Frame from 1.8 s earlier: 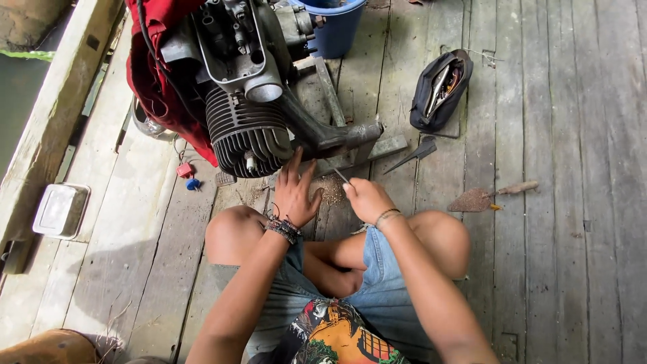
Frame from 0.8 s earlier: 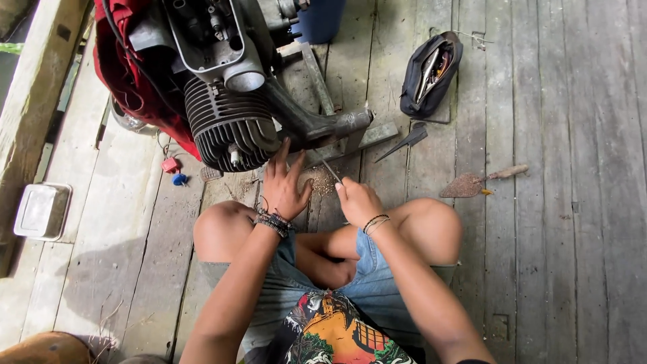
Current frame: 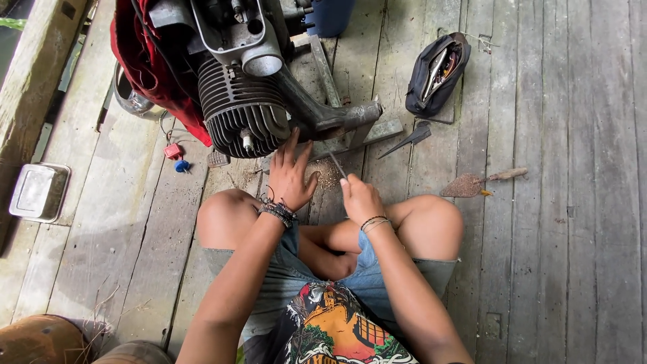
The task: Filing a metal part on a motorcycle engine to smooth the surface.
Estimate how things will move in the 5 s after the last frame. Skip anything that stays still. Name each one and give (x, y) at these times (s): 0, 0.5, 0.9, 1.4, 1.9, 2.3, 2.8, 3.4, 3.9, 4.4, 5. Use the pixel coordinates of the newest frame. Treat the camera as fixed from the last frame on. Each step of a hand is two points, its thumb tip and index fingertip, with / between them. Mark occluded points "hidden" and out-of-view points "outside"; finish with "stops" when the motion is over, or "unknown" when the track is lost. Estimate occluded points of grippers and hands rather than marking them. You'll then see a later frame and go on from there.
thin metal hand file: (339, 167) (344, 166) (339, 171) (337, 170) (330, 177) (335, 169) (328, 176) (334, 181) (339, 173) (337, 172) (346, 165)
right hand: (345, 180)/(349, 190) (350, 184)/(351, 195) (345, 192)/(347, 201) (340, 193)/(341, 197) (336, 198)/(326, 203) (339, 190)/(330, 196) (329, 194)/(321, 200) (340, 202)/(330, 206) (344, 196)/(334, 199) (344, 196)/(335, 198) (358, 186)/(350, 190)

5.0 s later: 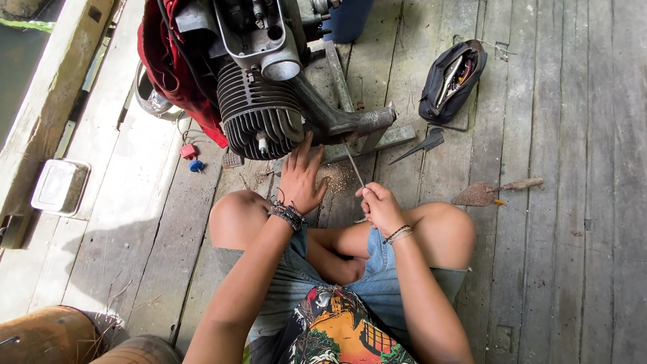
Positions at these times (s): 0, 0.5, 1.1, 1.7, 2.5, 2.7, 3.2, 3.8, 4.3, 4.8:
thin metal hand file: (356, 169) (357, 169) (350, 168) (348, 156) (344, 153) (343, 151) (343, 163) (348, 173) (358, 170) (355, 172)
right hand: (368, 190)/(359, 194) (370, 190)/(364, 197) (361, 182)/(353, 188) (359, 166)/(351, 167) (346, 159)/(340, 162) (346, 159)/(340, 162) (347, 172)/(340, 179) (352, 187)/(343, 193) (368, 196)/(362, 201) (368, 198)/(358, 204)

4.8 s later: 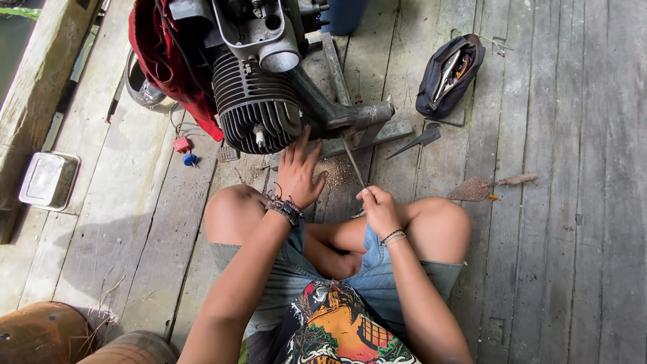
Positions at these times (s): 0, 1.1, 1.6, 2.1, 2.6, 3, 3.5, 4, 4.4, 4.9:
thin metal hand file: (355, 166) (346, 144) (352, 143) (355, 144) (364, 147) (361, 157) (368, 150) (362, 145) (365, 140) (360, 143)
right hand: (367, 192)/(358, 198) (351, 151)/(348, 160) (356, 151)/(354, 155) (362, 153)/(368, 160) (381, 154)/(388, 163) (374, 170)/(380, 177) (386, 160)/(395, 166) (380, 154)/(390, 161) (386, 148)/(391, 151) (380, 151)/(379, 159)

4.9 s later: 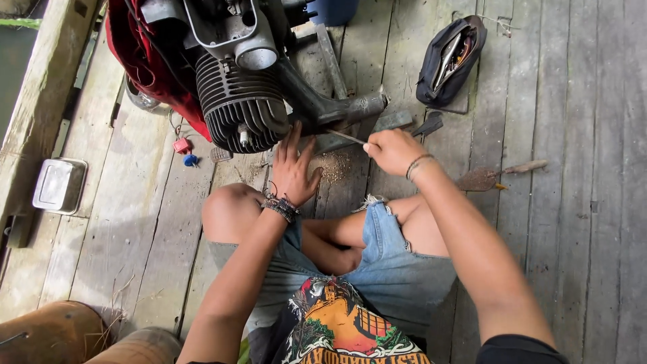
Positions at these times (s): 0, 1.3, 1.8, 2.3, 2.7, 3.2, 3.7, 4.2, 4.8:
thin metal hand file: (352, 139) (349, 158) (335, 149) (335, 138) (331, 145) (331, 150) (333, 160) (340, 163) (338, 168)
right hand: (372, 146)/(372, 155) (360, 176)/(366, 184) (344, 161)/(336, 173) (339, 143)/(336, 156) (337, 151)/(329, 163) (340, 160)/(331, 171) (339, 171)/(330, 184) (346, 175)/(337, 189) (346, 186)/(338, 199)

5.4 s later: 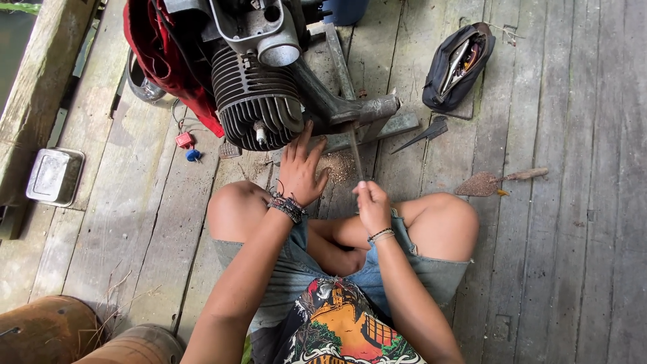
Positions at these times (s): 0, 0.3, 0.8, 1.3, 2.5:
right hand: (363, 184)/(354, 193) (361, 179)/(353, 191) (363, 161)/(361, 177) (376, 162)/(376, 180) (363, 176)/(358, 189)

